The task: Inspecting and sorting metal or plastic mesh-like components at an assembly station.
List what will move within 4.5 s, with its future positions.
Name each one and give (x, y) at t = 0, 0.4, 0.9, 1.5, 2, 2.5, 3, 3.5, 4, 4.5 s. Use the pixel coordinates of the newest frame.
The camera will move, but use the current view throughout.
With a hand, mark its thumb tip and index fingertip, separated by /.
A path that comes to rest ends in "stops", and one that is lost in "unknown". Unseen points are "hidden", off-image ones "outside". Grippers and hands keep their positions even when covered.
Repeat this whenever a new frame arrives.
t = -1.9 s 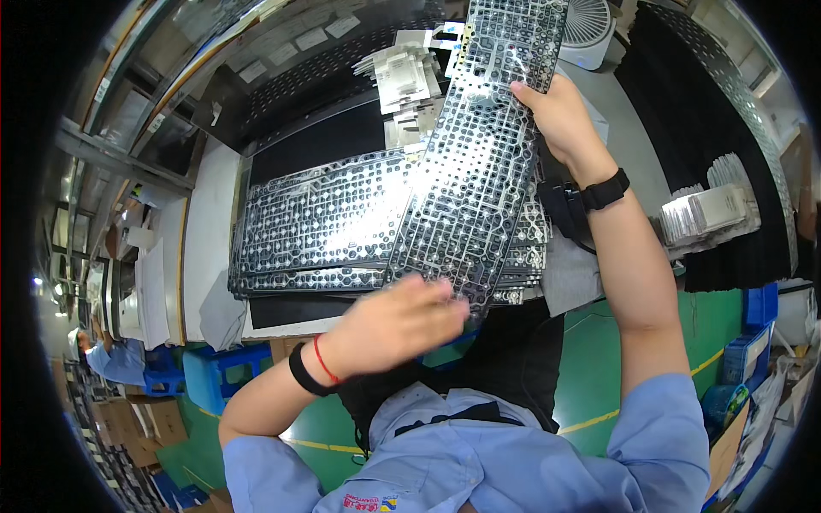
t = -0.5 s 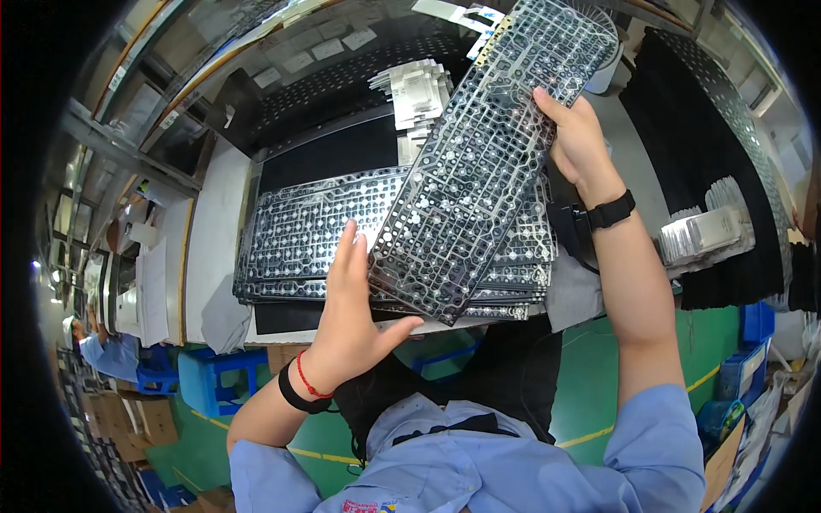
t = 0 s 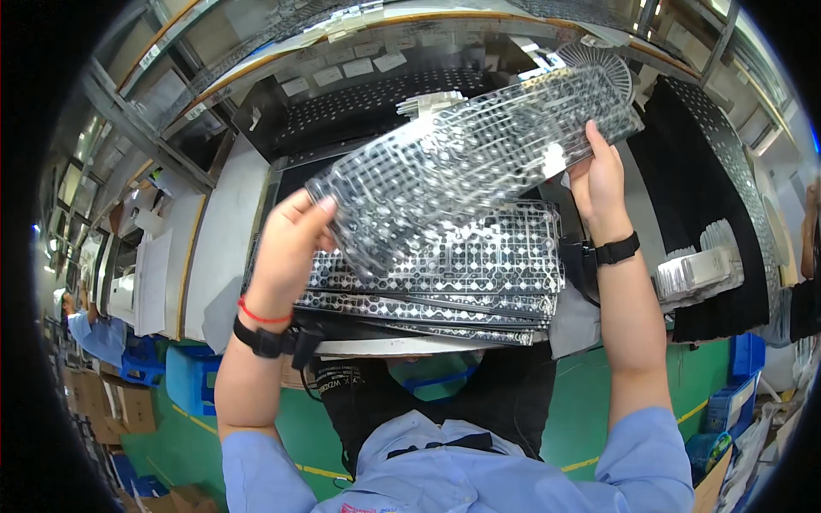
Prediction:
keyboard membrane sheet, silver with black back: (472, 167) (413, 145) (409, 142) (418, 169) (413, 153) (370, 97) stops
keyboard membrane sheet, silver with black back: (430, 254) (430, 254) (430, 254) (430, 254) (430, 254) (430, 254) (430, 254) (418, 256) (428, 220) (418, 210)
left hand: (332, 197)/(341, 207) (265, 148)/(269, 157) (261, 159)/(270, 165) (280, 172)/(285, 168) (272, 168)/(280, 165) (254, 164)/(267, 157) (264, 165)/(278, 162) (264, 167)/(279, 163) (280, 175)/(291, 169) (280, 173)/(289, 170)
right hand: (590, 124)/(578, 114) (556, 137)/(549, 143) (556, 146)/(552, 160) (559, 145)/(560, 130) (564, 142)/(563, 123) (525, 227)/(522, 197) (526, 237)/(537, 211) (529, 248)/(546, 218) (539, 166)/(545, 166) (539, 174)/(531, 166)

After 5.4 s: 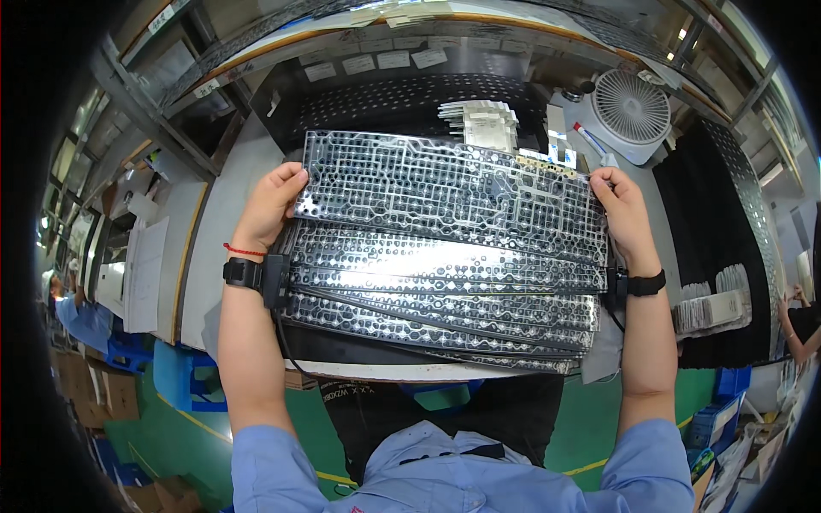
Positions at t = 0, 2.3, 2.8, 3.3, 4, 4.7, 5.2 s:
keyboard membrane sheet, silver with black back: (452, 190) (455, 198) (451, 163) (448, 180) (411, 102) (412, 90) (412, 90)
keyboard membrane sheet, silver with black back: (446, 265) (446, 265) (446, 265) (446, 265) (446, 265) (456, 237) (446, 197)
left hand: (305, 173)/(312, 176) (297, 165)/(312, 166) (293, 162)/(301, 167) (287, 162)/(294, 154) (272, 155)/(286, 147) (287, 157)/(302, 155) (295, 161)/(305, 165)
right hand: (593, 178)/(587, 181) (593, 184)/(588, 185) (600, 176)/(591, 181) (617, 168)/(610, 169) (602, 178)/(601, 152) (580, 201)/(578, 197) (596, 178)/(590, 179)

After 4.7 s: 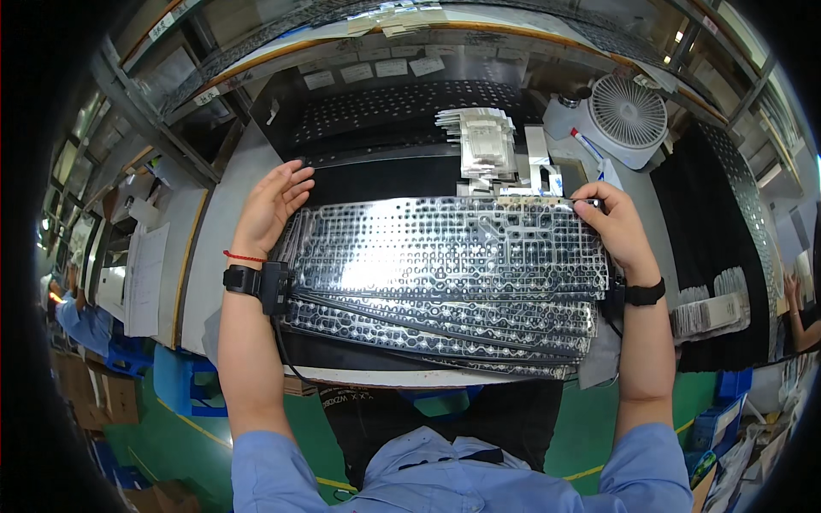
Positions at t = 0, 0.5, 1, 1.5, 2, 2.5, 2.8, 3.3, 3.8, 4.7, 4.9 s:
keyboard membrane sheet, silver with black back: (452, 245) (442, 205) (444, 176) (446, 185) (441, 172) (409, 99) (409, 99) (409, 99) (409, 99) (409, 99) hidden
keyboard membrane sheet, silver with black back: hidden (446, 265) (446, 265) (446, 265) (446, 265) (448, 250) (450, 232) (444, 199) (444, 174) (445, 175) (408, 104)
left hand: (286, 166)/(301, 163) (294, 170)/(304, 174) (279, 166)/(289, 170) (290, 168)/(298, 164) (286, 171)/(293, 167) (276, 166)/(288, 160) (285, 167)/(301, 163) (296, 175)/(304, 178) (279, 169)/(288, 171) (289, 172)/(298, 168) (273, 167)/(282, 159)
right hand: (576, 208)/(574, 203) (592, 184)/(586, 185) (599, 180)/(591, 188) (600, 184)/(600, 164) (600, 184)/(604, 157) (569, 226)/(562, 208) (581, 200)/(578, 196) (594, 183)/(588, 184) (602, 179)/(594, 186) (600, 184)/(605, 153) (588, 191)/(590, 166)

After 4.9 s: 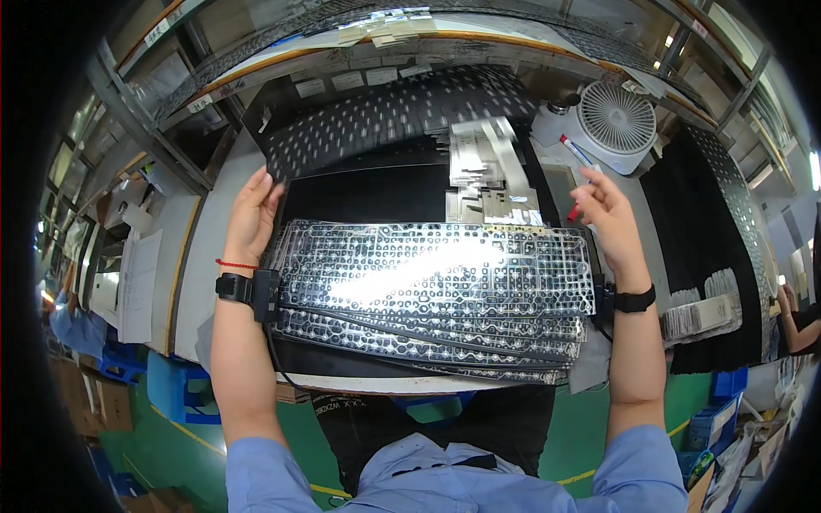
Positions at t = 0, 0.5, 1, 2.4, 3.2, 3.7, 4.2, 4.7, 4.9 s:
keyboard membrane sheet, silver with black back: (436, 269) (437, 261) (435, 217) (439, 192) (398, 109) stops
keyboard membrane sheet, silver with black back: hidden hidden (428, 283) (428, 283) (428, 283) (429, 279) (434, 242) (426, 199) (423, 187)
left hand: (264, 176)/(274, 167) (269, 174)/(283, 167) (291, 187)/(300, 188) (285, 181)/(293, 177) (268, 174)/(282, 168) (275, 176)/(290, 171) (280, 177)/(298, 181) (277, 176)/(286, 181) (275, 174)/(285, 178)
right hand: (576, 197)/(578, 173) (562, 218)/(558, 217) (573, 200)/(568, 202) (588, 192)/(590, 165) (551, 287)/(566, 257) (557, 288)/(565, 264) (560, 224)/(565, 224) (577, 192)/(572, 201) (574, 195)/(572, 203)

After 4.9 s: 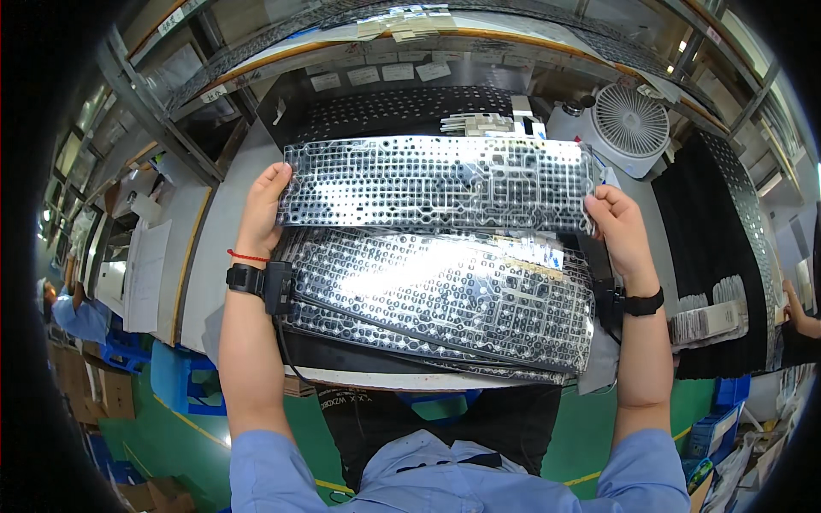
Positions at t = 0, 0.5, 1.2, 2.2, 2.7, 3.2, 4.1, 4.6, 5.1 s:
keyboard membrane sheet, silver with black back: (439, 183) (450, 164) (443, 178) (414, 104) stops
keyboard membrane sheet, silver with black back: (441, 290) (441, 290) (441, 290) (442, 286) (448, 267) (453, 266) (460, 249) (458, 224) (445, 183)
left hand: (288, 166)/(299, 171) (272, 164)/(286, 167) (285, 170)/(295, 165) (291, 171)/(307, 165) (295, 167)/(309, 159) (371, 173)/(361, 135) (336, 152)/(346, 154) (324, 177)/(338, 182) (308, 160)/(317, 167)
right hand: (588, 196)/(586, 204) (616, 185)/(608, 189) (599, 197)/(597, 186) (570, 291)/(588, 271) (568, 243)/(568, 233) (567, 235)/(583, 236) (579, 218)/(579, 213) (587, 198)/(588, 202) (597, 187)/(589, 194)

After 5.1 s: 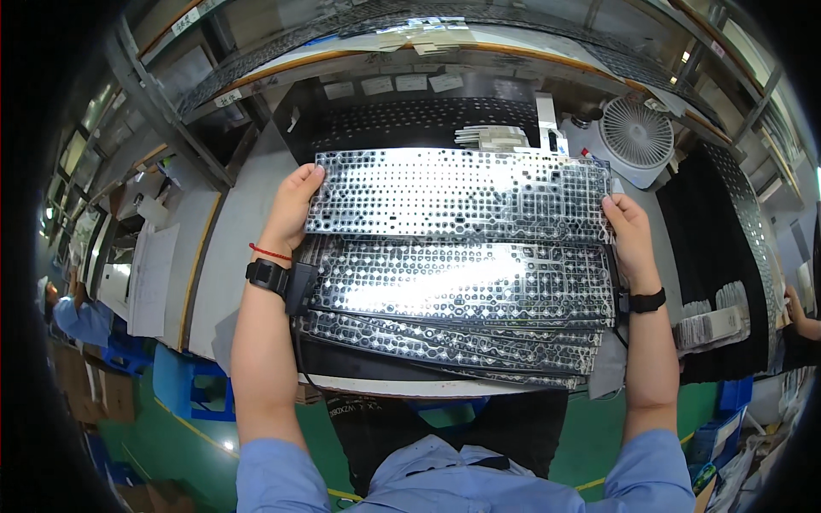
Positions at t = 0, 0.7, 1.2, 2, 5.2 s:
keyboard membrane sheet, silver with black back: (459, 194) (471, 190) (469, 191) (428, 116) (428, 116)
keyboard membrane sheet, silver with black back: (459, 281) (459, 281) (459, 281) (472, 274) (531, 256)
left hand: (323, 169)/(332, 176) (307, 161)/(319, 169) (324, 173)/(332, 176) (299, 166)/(311, 162) (465, 434)/(492, 442)
right hand: (605, 199)/(598, 206) (621, 199)/(619, 187) (611, 204)/(617, 175) (582, 242)/(578, 234) (584, 207)/(578, 207)

